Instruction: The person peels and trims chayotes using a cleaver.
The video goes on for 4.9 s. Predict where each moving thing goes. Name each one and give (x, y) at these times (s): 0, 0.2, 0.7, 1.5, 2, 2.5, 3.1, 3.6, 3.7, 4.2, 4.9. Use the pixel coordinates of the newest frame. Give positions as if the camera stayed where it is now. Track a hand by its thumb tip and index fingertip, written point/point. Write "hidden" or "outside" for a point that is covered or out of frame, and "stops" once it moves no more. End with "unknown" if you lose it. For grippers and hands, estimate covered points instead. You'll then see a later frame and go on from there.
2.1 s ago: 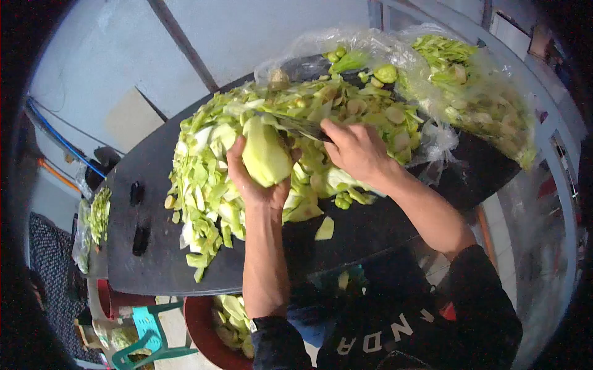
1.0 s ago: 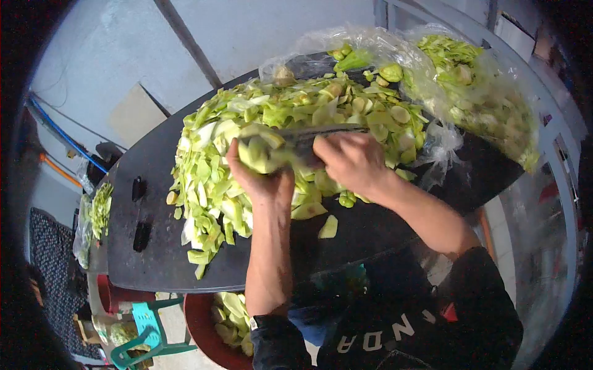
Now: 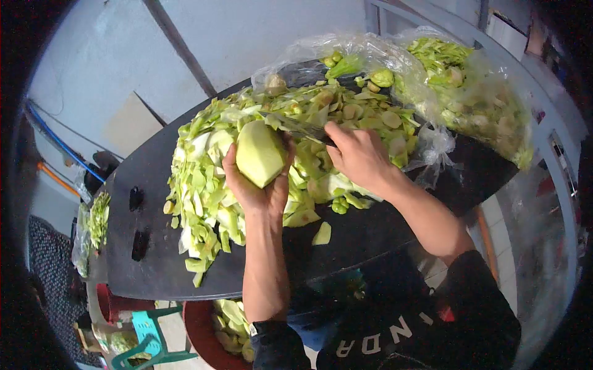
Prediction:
cleaver with striped blade: (304, 129) (283, 171) (293, 149) (311, 119) (290, 150) (290, 152) (294, 122) (275, 195) (278, 187) (293, 129) (323, 92)
peeled chayote: (260, 154) (251, 155) (259, 160) (259, 154) (257, 159) (261, 156) (266, 157) (264, 151) (263, 151) (265, 159) (238, 148)
left hand: (230, 145)/(253, 125) (226, 153)/(249, 137) (228, 150)/(249, 129) (227, 147)/(251, 127) (226, 153)/(246, 133) (234, 151)/(254, 131) (236, 151)/(258, 128) (238, 157)/(267, 137) (235, 158)/(261, 137) (233, 154)/(260, 127) (208, 153)/(236, 134)
right hand: (333, 147)/(333, 134) (317, 169)/(317, 162) (327, 155)/(327, 152) (337, 139)/(338, 127) (311, 158)/(313, 156) (315, 156)/(313, 152) (325, 137)/(326, 133) (301, 196)/(302, 191) (307, 183)/(306, 179) (326, 145)/(325, 133) (342, 112)/(348, 107)

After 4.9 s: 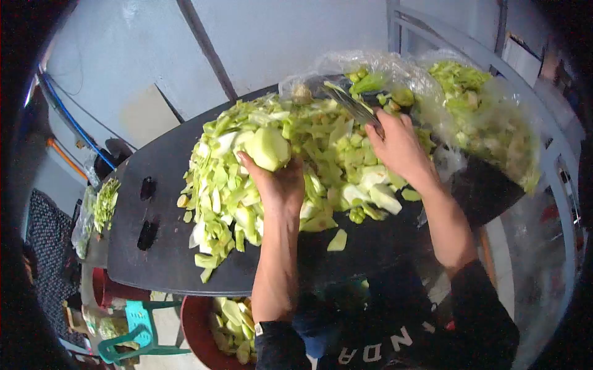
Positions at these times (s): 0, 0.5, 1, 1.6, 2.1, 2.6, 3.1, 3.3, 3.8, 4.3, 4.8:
cleaver with striped blade: (354, 105) (343, 123) (340, 139) (344, 140) (333, 160) (331, 152) (323, 150) (321, 145) (330, 194) (343, 138) (402, 100)
peeled chayote: (269, 149) (282, 138) (288, 157) (302, 160) (296, 175) (310, 173) (319, 175) (322, 170) (309, 162) (296, 149) (274, 154)
peeled chayote half: hidden hidden hidden hidden hidden hidden hidden hidden (322, 157) (322, 144) (391, 94)
left hand: (239, 150)/(268, 136) (263, 149)/(271, 125) (283, 172)/(278, 132) (298, 178)/(288, 137) (309, 180)/(290, 147) (319, 171)/(304, 146) (306, 161)/(311, 146) (312, 155)/(316, 146) (282, 142)/(315, 140) (303, 138)/(291, 136) (267, 150)/(249, 144)
right hand: (370, 126)/(375, 122) (349, 151)/(357, 159) (347, 167)/(351, 170) (339, 172)/(352, 174) (338, 186)/(342, 168) (339, 187)/(339, 169) (336, 194)/(341, 174) (332, 196)/(342, 186) (320, 182)/(333, 183) (333, 146)/(347, 150) (392, 107)/(401, 112)

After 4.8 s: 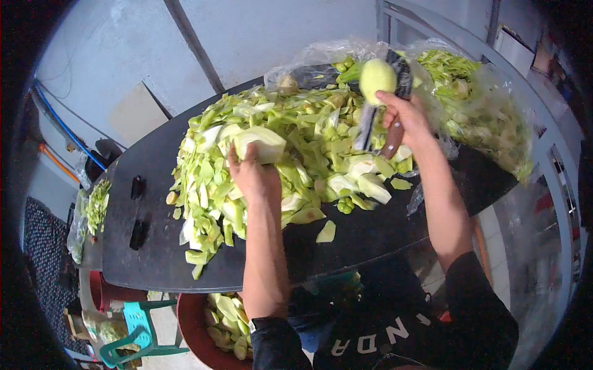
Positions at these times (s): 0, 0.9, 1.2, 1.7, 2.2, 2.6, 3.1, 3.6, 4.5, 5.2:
cleaver with striped blade: (389, 88) (312, 151) (318, 148) (321, 145) (333, 143) (331, 144) (324, 147) (320, 141) (277, 196) (274, 177)
peeled chayote: (258, 146) (265, 147) (265, 149) (266, 152) (290, 155) (272, 153) (273, 154) (299, 161) (243, 165) (269, 157)
peeled chayote half: (377, 81) (364, 88) stops
left hand: (251, 143)/(233, 138) (238, 149)/(254, 129) (234, 144)/(255, 125) (233, 139)/(263, 122) (258, 141)/(286, 125) (239, 141)/(271, 122) (241, 143)/(270, 123) (265, 139)/(293, 127) (202, 177)/(221, 145) (229, 164)/(252, 138)
right hand: (378, 95)/(387, 100) (323, 159)/(339, 165) (328, 157)/(341, 163) (333, 153)/(347, 161) (343, 145)/(357, 151) (345, 149)/(354, 152) (335, 155)/(353, 162) (328, 155)/(346, 166) (309, 207)/(309, 199) (308, 195)/(305, 184)

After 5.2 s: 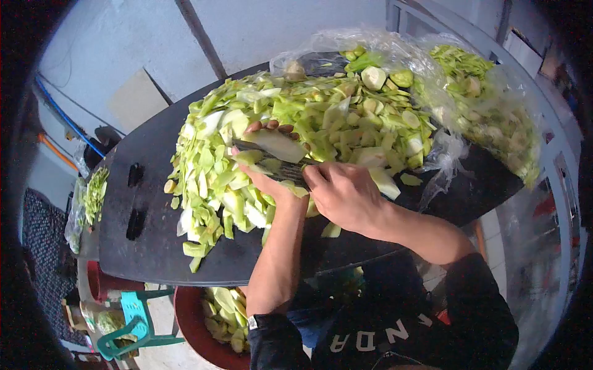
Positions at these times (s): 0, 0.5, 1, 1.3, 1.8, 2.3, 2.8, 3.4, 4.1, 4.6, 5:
cleaver with striped blade: (281, 167) (295, 141) (335, 107) (346, 103) (393, 58) (461, 66) (462, 64) (406, 90) (360, 134) (360, 136) (364, 131)
peeled chayote: (275, 145) (280, 147) (277, 143) (184, 245) hidden hidden hidden hidden hidden hidden hidden
peeled chayote half: (373, 78) (373, 78) (373, 78) (373, 78) (373, 78) (373, 78) (377, 86) (349, 77) (302, 116) (297, 124) (312, 128)
left hand: (231, 152)/(258, 125) (243, 126)/(278, 109) (244, 135)/(279, 117) (151, 254)/(162, 211) (187, 315)/(183, 309) (396, 98)/(390, 84) (394, 91)/(384, 77) (334, 61)/(346, 61) (265, 109)/(294, 90) (252, 107)/(293, 92) (268, 102)/(314, 90)
right hand: (316, 188)/(315, 176) (319, 164)/(322, 154) (342, 122)/(347, 125) (352, 118)/(358, 121) (395, 75)/(400, 84) (459, 78)/(459, 84) (464, 81)/(468, 93) (412, 109)/(420, 117) (372, 146)/(383, 157) stops

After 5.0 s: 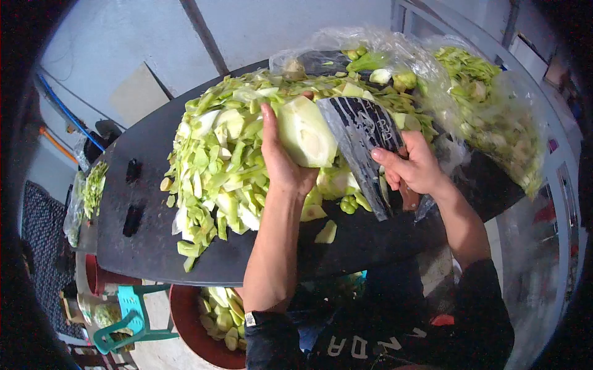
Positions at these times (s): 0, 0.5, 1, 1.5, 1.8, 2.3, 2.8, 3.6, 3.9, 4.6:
cleaver with striped blade: (361, 137) (368, 130) (324, 145) (275, 175) (274, 161) (270, 150) (297, 126) (321, 120) (326, 115) (322, 130)
peeled chayote half: (307, 132) (342, 151) (265, 133) (251, 138) (267, 137) (278, 132) (287, 129) (301, 135) (284, 129) (262, 127)
left hand: (259, 105)/(309, 92) (304, 112)/(349, 113) (219, 137)/(253, 105) (207, 148)/(227, 118) (229, 145)/(248, 119) (243, 132)/(262, 111) (263, 115)/(274, 97) (270, 114)/(272, 103) (249, 115)/(270, 101) (225, 117)/(254, 96)
right hand: (373, 155)/(383, 164) (375, 147)/(387, 162) (344, 168)/(349, 161) (309, 194)/(309, 183) (312, 181)/(310, 171) (308, 174)/(307, 161) (322, 151)/(321, 142) (337, 137)/(348, 134) (342, 139)/(354, 147) (334, 146)/(348, 152)

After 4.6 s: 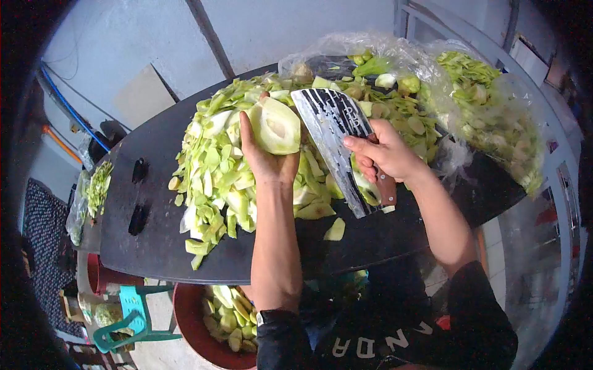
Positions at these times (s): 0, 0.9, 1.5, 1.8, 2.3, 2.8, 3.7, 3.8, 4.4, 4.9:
cleaver with striped blade: (334, 129) (338, 125) (338, 127) (340, 125) (420, 66) (332, 122) (408, 65) (392, 65) (405, 92) (406, 98)
peeled chayote half: (275, 126) (310, 136) (312, 135) (300, 131) (309, 126) (307, 130) (205, 317) (218, 323) hidden hidden
left hand: (241, 116)/(268, 96) (275, 115)/(307, 105) (288, 110)/(301, 99) (273, 112)/(294, 98) (304, 124)/(315, 117) (322, 132)/(315, 116) (199, 326)/(195, 308) (204, 331)/(203, 324) (401, 160)/(422, 113) (369, 130)/(387, 87)
right hand: (345, 144)/(358, 151) (346, 142)/(361, 156) (342, 144)/(353, 152) (346, 131)/(357, 137) (417, 86)/(428, 90) (362, 135)/(363, 129) (427, 96)/(428, 83) (419, 101)/(418, 86) (425, 111)/(424, 98) (427, 113)/(425, 102)

